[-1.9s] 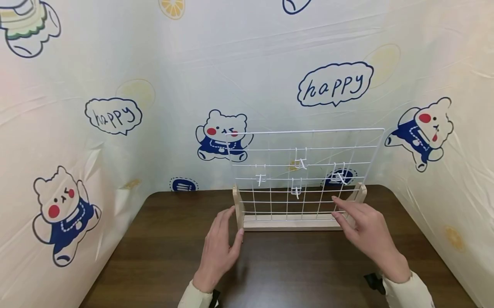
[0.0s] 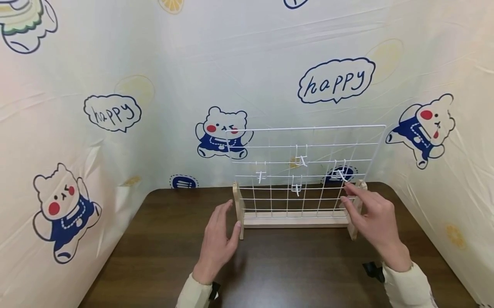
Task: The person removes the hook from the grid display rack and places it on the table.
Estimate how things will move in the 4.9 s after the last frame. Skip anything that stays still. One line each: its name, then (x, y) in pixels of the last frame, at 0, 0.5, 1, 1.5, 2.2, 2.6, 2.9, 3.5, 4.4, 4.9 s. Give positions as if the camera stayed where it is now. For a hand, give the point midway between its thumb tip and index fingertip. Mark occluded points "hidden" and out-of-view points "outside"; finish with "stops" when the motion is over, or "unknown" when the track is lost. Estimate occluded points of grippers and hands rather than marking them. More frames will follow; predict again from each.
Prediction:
left hand: (229, 212) (229, 208) (228, 202) (225, 198) (224, 193) (226, 191) (226, 190) (226, 185) stops
right hand: (339, 195) (340, 193) (343, 189) (342, 187) (341, 185) (341, 184) (339, 183) (336, 180) stops

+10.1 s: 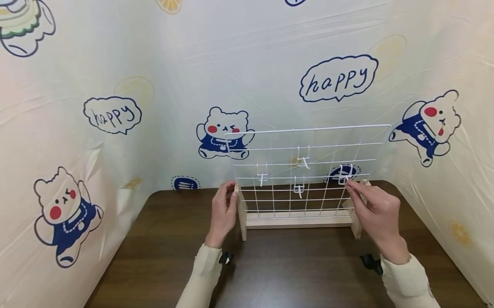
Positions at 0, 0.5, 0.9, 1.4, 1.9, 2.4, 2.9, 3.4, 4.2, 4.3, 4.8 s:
white wire hook: (346, 175) (344, 179) (344, 182) (344, 186) (341, 189) (340, 191) (340, 194) (340, 197) (340, 200) stops
right hand: (341, 187) (340, 192) (339, 195) (339, 198) (337, 201) (337, 203) (336, 205) (336, 207) (337, 213) stops

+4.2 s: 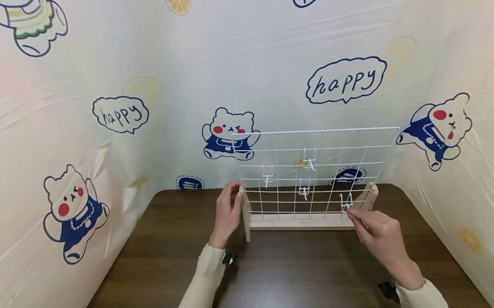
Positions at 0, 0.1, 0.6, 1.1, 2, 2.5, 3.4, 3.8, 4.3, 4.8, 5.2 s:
white wire hook: (347, 203) (346, 203) (347, 206) (347, 210) (346, 216) (346, 219) (347, 224) (347, 225) (348, 226) (348, 229) (348, 232)
right hand: (343, 215) (343, 216) (344, 218) (344, 221) (343, 226) (343, 229) (344, 234) (344, 235) (344, 237) stops

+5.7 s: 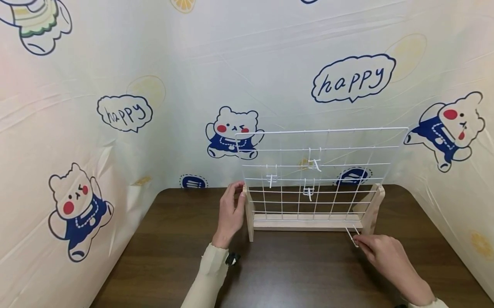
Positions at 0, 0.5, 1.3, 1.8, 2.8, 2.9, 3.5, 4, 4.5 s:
right hand: (350, 243) (349, 244) (347, 245) (345, 247) (345, 253) (346, 255) stops

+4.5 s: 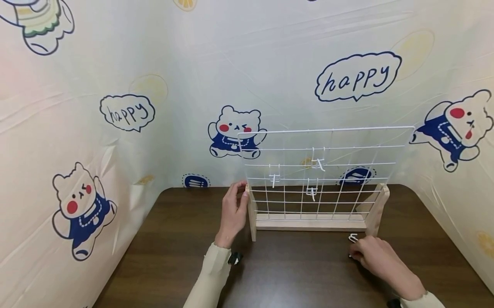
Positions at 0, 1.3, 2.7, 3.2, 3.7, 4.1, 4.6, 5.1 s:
right hand: (349, 260) (344, 257) (328, 233) (330, 230) (329, 225) (326, 222) (324, 217) (323, 215)

